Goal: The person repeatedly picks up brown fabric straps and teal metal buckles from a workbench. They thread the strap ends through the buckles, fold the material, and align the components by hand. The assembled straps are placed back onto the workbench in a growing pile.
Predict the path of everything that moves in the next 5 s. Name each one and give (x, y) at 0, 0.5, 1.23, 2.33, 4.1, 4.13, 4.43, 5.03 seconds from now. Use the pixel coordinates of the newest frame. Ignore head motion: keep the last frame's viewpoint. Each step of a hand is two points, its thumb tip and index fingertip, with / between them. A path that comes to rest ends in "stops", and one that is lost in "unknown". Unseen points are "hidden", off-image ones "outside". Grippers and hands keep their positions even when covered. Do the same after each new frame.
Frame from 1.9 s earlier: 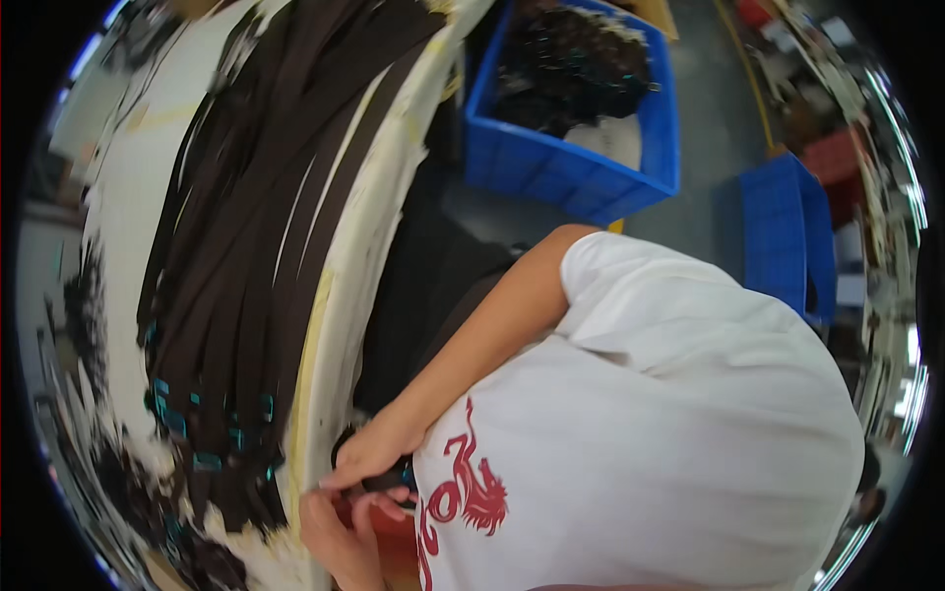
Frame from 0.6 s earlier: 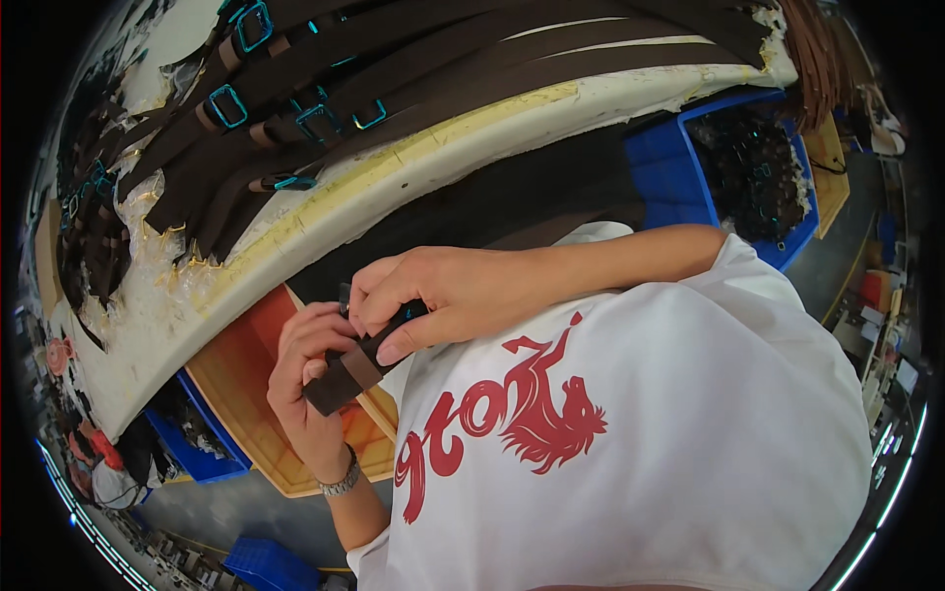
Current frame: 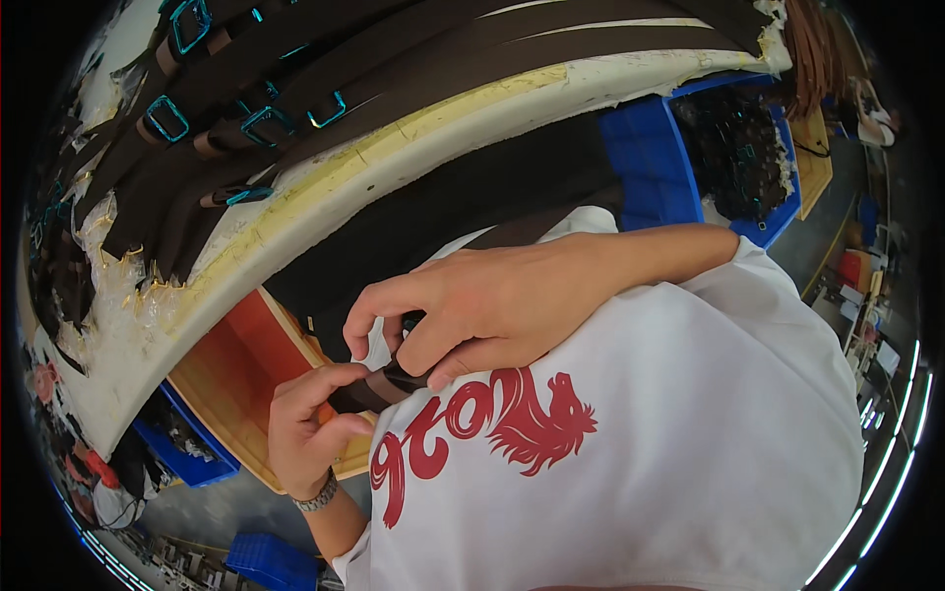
brown fabric strap: (405, 375) (423, 355) (421, 302) (484, 359) hidden hidden hidden hidden
teal metal buckle with short brown tab: (412, 322) (459, 306) (388, 323) (415, 390) (156, 21) stops
left hand: (364, 406)/(355, 379) (374, 392)/(364, 372) (361, 371)/(372, 350) (431, 420)/(403, 353) (65, 167)/(61, 174) (62, 171)/(58, 174) (122, 244)/(118, 240) unknown
right hand: (448, 390)/(450, 364) (447, 359)/(467, 337) (428, 354)/(404, 323) (537, 389)/(549, 369) unknown

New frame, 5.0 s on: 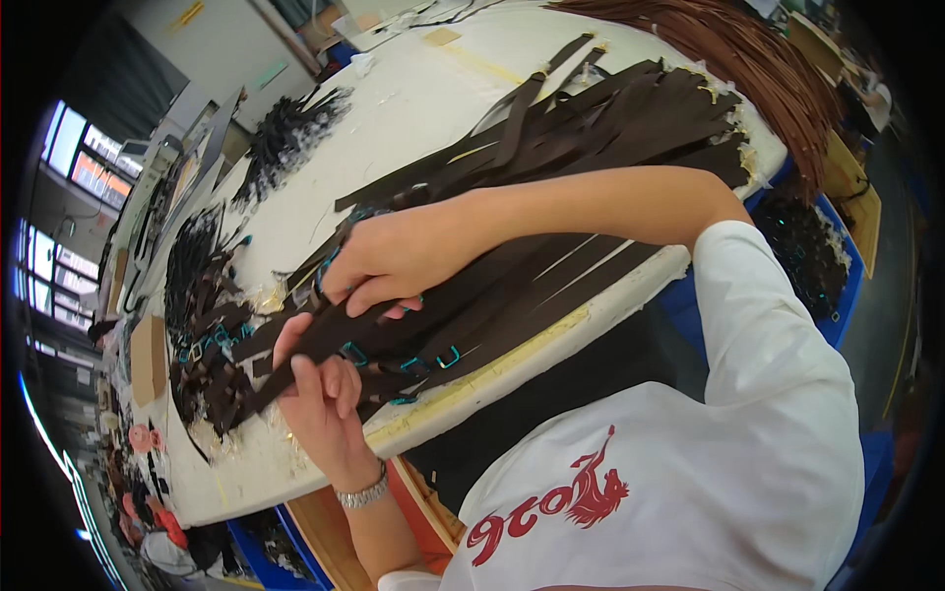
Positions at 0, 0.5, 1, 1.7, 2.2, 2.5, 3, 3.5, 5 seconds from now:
brown fabric strap: (505, 152) (480, 259) (518, 304) (528, 317) (535, 318) (544, 311) (543, 306) (553, 342) (579, 367)
teal metal buckle with short brown tab: hidden hidden hidden (223, 481) (411, 430) (448, 435) (442, 436) (470, 456) (493, 485)
left hand: (291, 355)/(314, 321) (301, 401)/(329, 415) (243, 382)/(232, 376) (225, 492)/(215, 471) (408, 433)/(396, 416) (465, 449)/(435, 406) (468, 441)/(423, 419) (495, 479)/(460, 434) (514, 511)/(487, 470)
right hand: (359, 315)/(375, 309) (341, 404)/(371, 428) (430, 457)/(447, 479) (408, 442)/(431, 464) (423, 427)/(437, 430) (458, 436)/(481, 428) (463, 395)/(474, 422) (487, 457)/(515, 478) (501, 483)/(520, 503)

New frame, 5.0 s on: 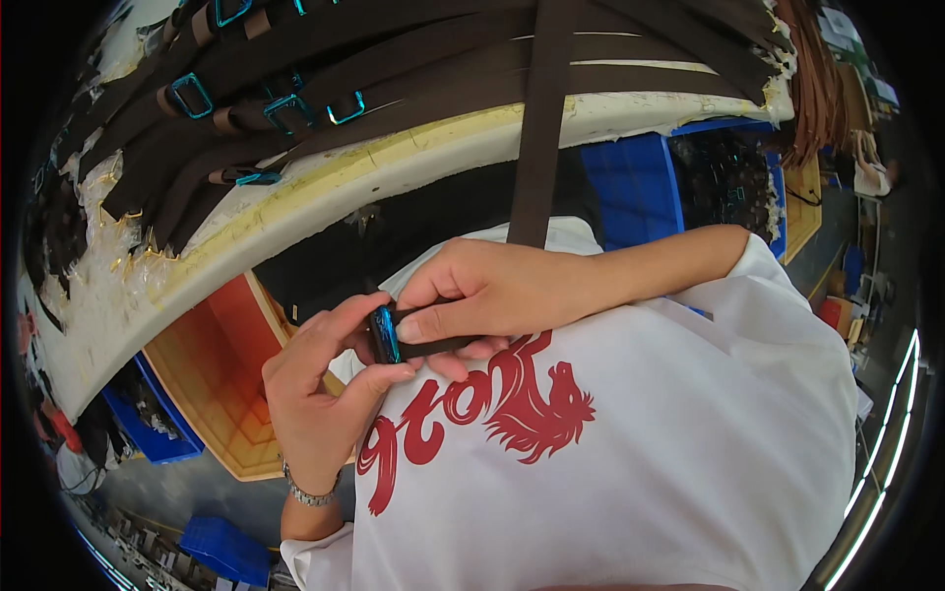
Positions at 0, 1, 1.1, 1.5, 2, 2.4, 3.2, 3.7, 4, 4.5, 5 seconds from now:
brown fabric strap: (536, 177) (534, 155) (512, 133) (448, 123) (534, 145) (532, 171) (538, 197) (547, 194) (545, 189) (543, 200) (546, 206)
teal metal buckle with short brown tab: (385, 334) (390, 315) (407, 278) (404, 336) (408, 351) (382, 329) (404, 349) (408, 351) (394, 344) (404, 343) (417, 347)
left hand: (415, 377)/(378, 309) (401, 352)/(378, 283) (414, 342)/(410, 281) (342, 443)/(338, 365) (335, 361)/(326, 346) (322, 365)/(302, 344) (380, 357)/(388, 378) (375, 363)/(389, 372) (348, 363)/(363, 367) (372, 355)/(387, 372) (388, 358)/(400, 390)
right hand: (405, 337)/(430, 370) (416, 331)/(389, 270) (427, 316)/(359, 252) (420, 308)/(383, 289) (443, 378)/(398, 342) (408, 362)/(404, 327) (421, 345)/(391, 332) (438, 352)/(408, 335) (416, 346)/(383, 325) (420, 338)/(388, 317) (434, 342)/(414, 334)

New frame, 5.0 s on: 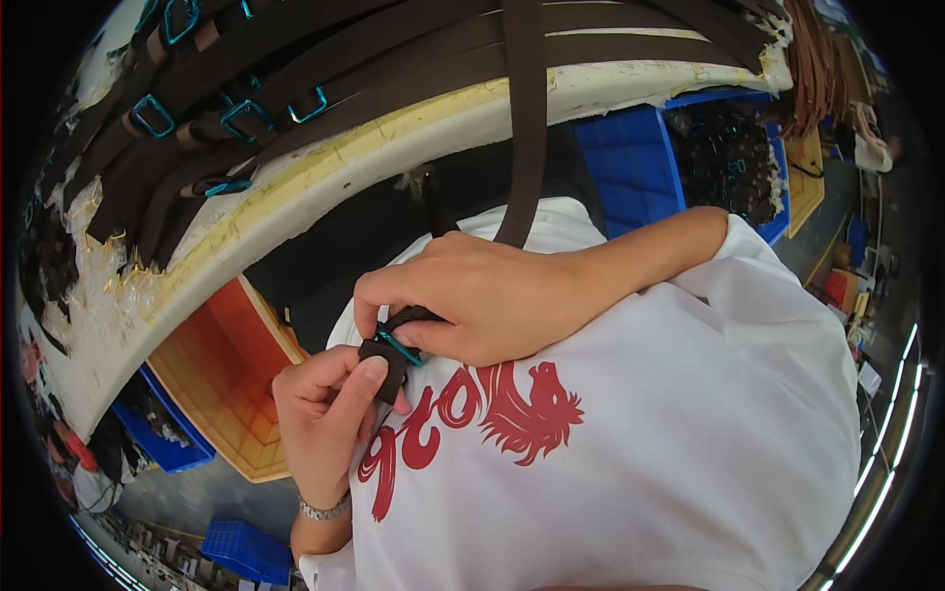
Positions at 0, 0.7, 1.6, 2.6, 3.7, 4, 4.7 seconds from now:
brown fabric strap: (527, 185) (517, 182) (495, 183) (514, 183) (497, 187) (497, 188) (428, 129)
teal metal buckle with short brown tab: (399, 344) (381, 339) (356, 361) (388, 361) (403, 403) (385, 394) (327, 369)
left hand: (371, 357)/(387, 389) (358, 343)/(373, 365) (351, 367)/(349, 378) (367, 360)/(363, 355) (400, 396)/(389, 369) (371, 389)/(357, 350) (193, 356)/(202, 321)
right hand: (415, 339)/(395, 331) (418, 352)/(361, 318) (408, 396)/(335, 338) (424, 389)/(364, 344) (443, 427)/(395, 384) (426, 421)/(381, 373) (366, 277)/(391, 276)

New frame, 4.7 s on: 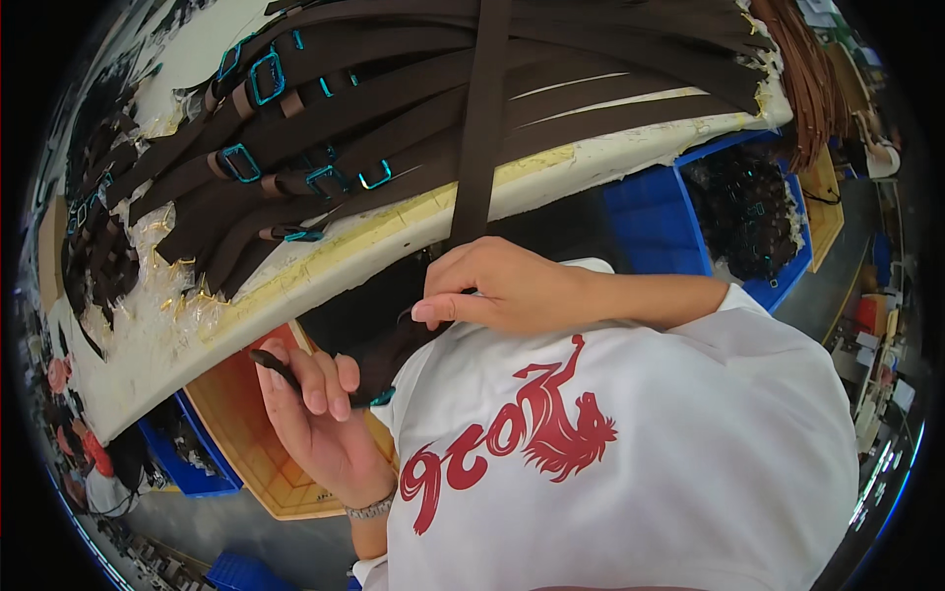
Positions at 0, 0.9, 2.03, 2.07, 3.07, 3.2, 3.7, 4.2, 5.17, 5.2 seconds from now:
brown fabric strap: (472, 199) (457, 223) (496, 206) (496, 207) (483, 216) (487, 217) (482, 214) (451, 238) (520, 211) (526, 207)
teal metal buckle with short brown tab: (382, 396) (376, 398) (404, 384) (404, 387) (398, 385) (404, 391) (410, 379) (433, 407) (424, 365) (434, 362)
left hand: (261, 371)/(274, 343) (317, 379)/(329, 367) (367, 362)/(369, 351) (366, 361)/(368, 352) (370, 336)/(373, 328) (372, 351)/(364, 336) (371, 326)/(365, 346) (343, 398)/(336, 391) (314, 395)/(336, 411) (311, 391)/(331, 412)
right hand: (421, 321)/(440, 324) (334, 321)/(294, 302) (345, 353)/(355, 353) (343, 352)/(353, 351) (343, 320)/(330, 347) (340, 329)/(333, 355) (348, 319)/(391, 343) (391, 441)/(388, 415) (415, 417)/(418, 399) (418, 415)/(424, 397)

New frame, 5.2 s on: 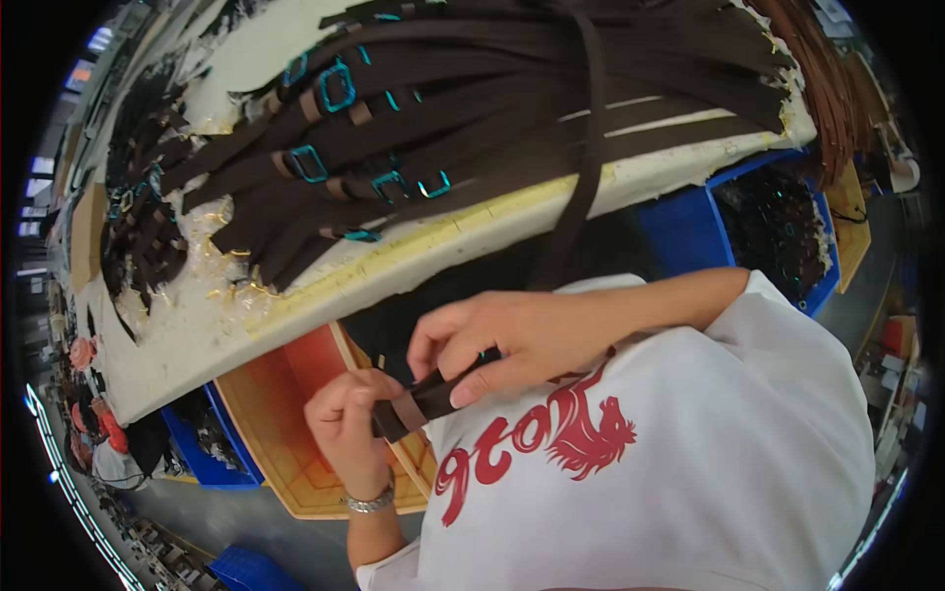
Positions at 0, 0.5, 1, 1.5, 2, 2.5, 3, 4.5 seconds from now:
brown fabric strap: (573, 222) (493, 261) (497, 242) (552, 266) (576, 270) (618, 259) (596, 210) outside
teal metal buckle with short brown tab: (486, 359) (473, 379) (488, 391) (474, 419) (473, 431) (492, 394) (438, 396) (302, 63)
left hand: (364, 382)/(379, 405) (471, 438)/(443, 414) (444, 425)/(427, 399) (499, 449)/(465, 375) (496, 452)/(475, 403) (491, 435)/(456, 400) (404, 439)/(376, 405) (233, 161)/(221, 144)
right hand: (468, 407)/(474, 392) (501, 418)/(505, 401) (483, 419)/(457, 395) (486, 408)/(531, 428) (549, 399)/(597, 408) (509, 431)/(510, 397) (547, 400)/(571, 376) outside

